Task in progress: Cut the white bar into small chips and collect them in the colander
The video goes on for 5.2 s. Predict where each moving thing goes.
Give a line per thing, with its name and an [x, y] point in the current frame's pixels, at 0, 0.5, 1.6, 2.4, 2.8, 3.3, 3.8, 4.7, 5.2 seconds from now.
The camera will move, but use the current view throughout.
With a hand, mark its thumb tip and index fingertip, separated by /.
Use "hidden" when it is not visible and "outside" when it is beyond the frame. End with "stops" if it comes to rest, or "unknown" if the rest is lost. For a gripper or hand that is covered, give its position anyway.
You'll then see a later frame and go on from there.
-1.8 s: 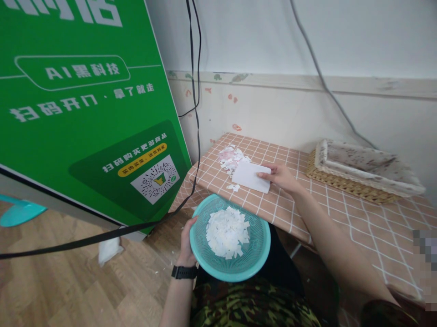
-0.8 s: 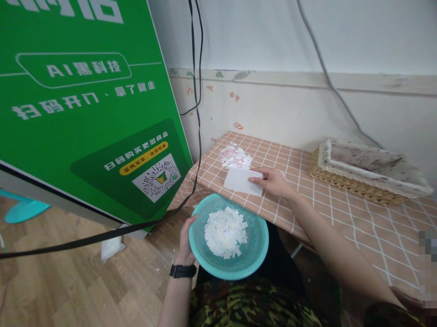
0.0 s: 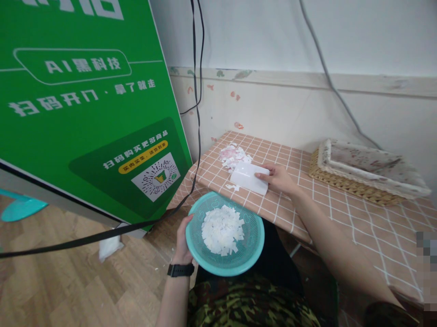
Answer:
white plastic scraper card: [250, 178] [257, 180] [259, 183] [252, 182] [252, 175] [253, 171] [252, 170] [245, 168] [247, 168]
right hand: [257, 174]/[255, 172] [264, 179]/[268, 176] [266, 180]/[269, 177] [260, 180]/[264, 178] [261, 172]/[260, 170] [260, 166]/[258, 163] [259, 166]/[258, 162] [251, 163]/[249, 161] [253, 163]/[251, 161]

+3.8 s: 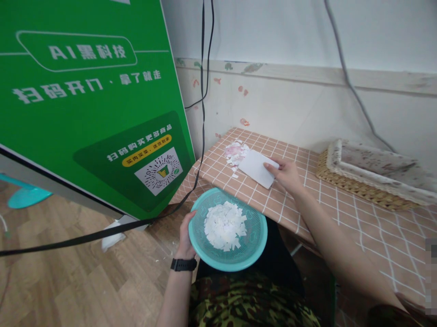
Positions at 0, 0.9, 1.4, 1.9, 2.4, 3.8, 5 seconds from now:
teal plastic colander: [228, 230] [226, 229] [226, 230] [225, 229] [224, 228] [227, 230] [258, 251]
white plastic scraper card: [258, 168] [252, 166] [254, 166] [246, 167] [243, 175] [271, 169] [260, 164]
left hand: [198, 213]/[202, 212] [198, 212]/[203, 212] [198, 213]/[203, 212] [196, 213]/[201, 212] [195, 212]/[200, 210] [198, 213]/[203, 212] [227, 222]/[233, 227]
right hand: [266, 165]/[265, 160] [258, 162]/[256, 159] [260, 161]/[258, 159] [252, 165]/[251, 161] [251, 172]/[248, 169] [280, 168]/[278, 165] [269, 164]/[266, 162]

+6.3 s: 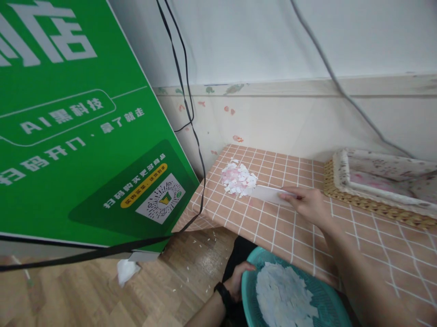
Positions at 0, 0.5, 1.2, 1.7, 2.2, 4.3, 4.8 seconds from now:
teal plastic colander: [294, 299] [306, 311] [304, 321] [305, 318] hidden hidden hidden
white plastic scraper card: [271, 195] [266, 197] [264, 196] [261, 199] [260, 201] [262, 206] [235, 222]
left hand: [252, 265]/[264, 274] [257, 270]/[271, 280] [254, 284]/[265, 289] [254, 281]/[264, 286] unknown
right hand: [283, 194]/[279, 192] [280, 196]/[274, 191] [276, 196]/[272, 190] [274, 200]/[268, 194] [274, 201]/[269, 197] [275, 205]/[271, 203] [247, 241]/[236, 228]

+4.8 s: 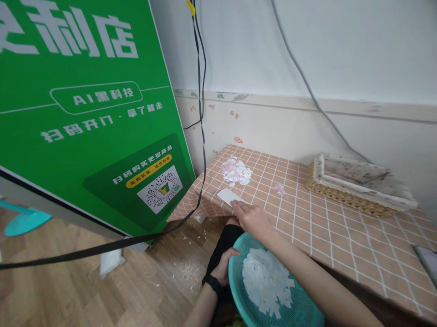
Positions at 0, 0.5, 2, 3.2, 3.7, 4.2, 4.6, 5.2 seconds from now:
teal plastic colander: hidden [276, 283] [265, 268] [259, 261] [259, 259] stops
white plastic scraper card: [231, 198] [272, 187] [258, 176] [265, 171] [262, 178] [258, 177] [259, 180] [255, 179]
right hand: [239, 213]/[231, 203] [280, 198]/[277, 190] [268, 176]/[266, 173] [272, 176]/[276, 167] [270, 176]/[269, 175] [266, 177]/[266, 174] [267, 178]/[266, 175] [266, 178]/[265, 180]

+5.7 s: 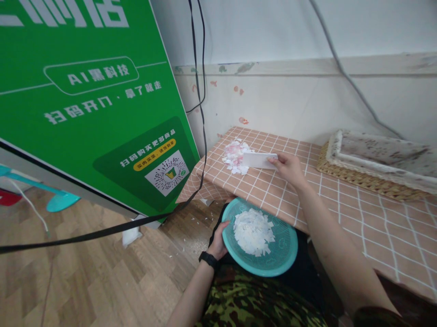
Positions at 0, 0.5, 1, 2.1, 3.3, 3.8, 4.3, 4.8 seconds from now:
white plastic scraper card: [260, 161] [268, 161] [270, 161] [266, 158] [269, 163] [263, 169] stops
left hand: [228, 222]/[236, 221] [228, 222]/[236, 220] [228, 222]/[236, 220] [228, 222]/[236, 221] [228, 221]/[236, 222] [228, 222]/[235, 222] [228, 222]/[235, 222] [220, 216]/[225, 216]
right hand: [271, 159]/[272, 162] [279, 157]/[279, 156] [280, 157]/[279, 155] [277, 157]/[276, 156] [278, 160]/[279, 159] [274, 167]/[279, 165] stops

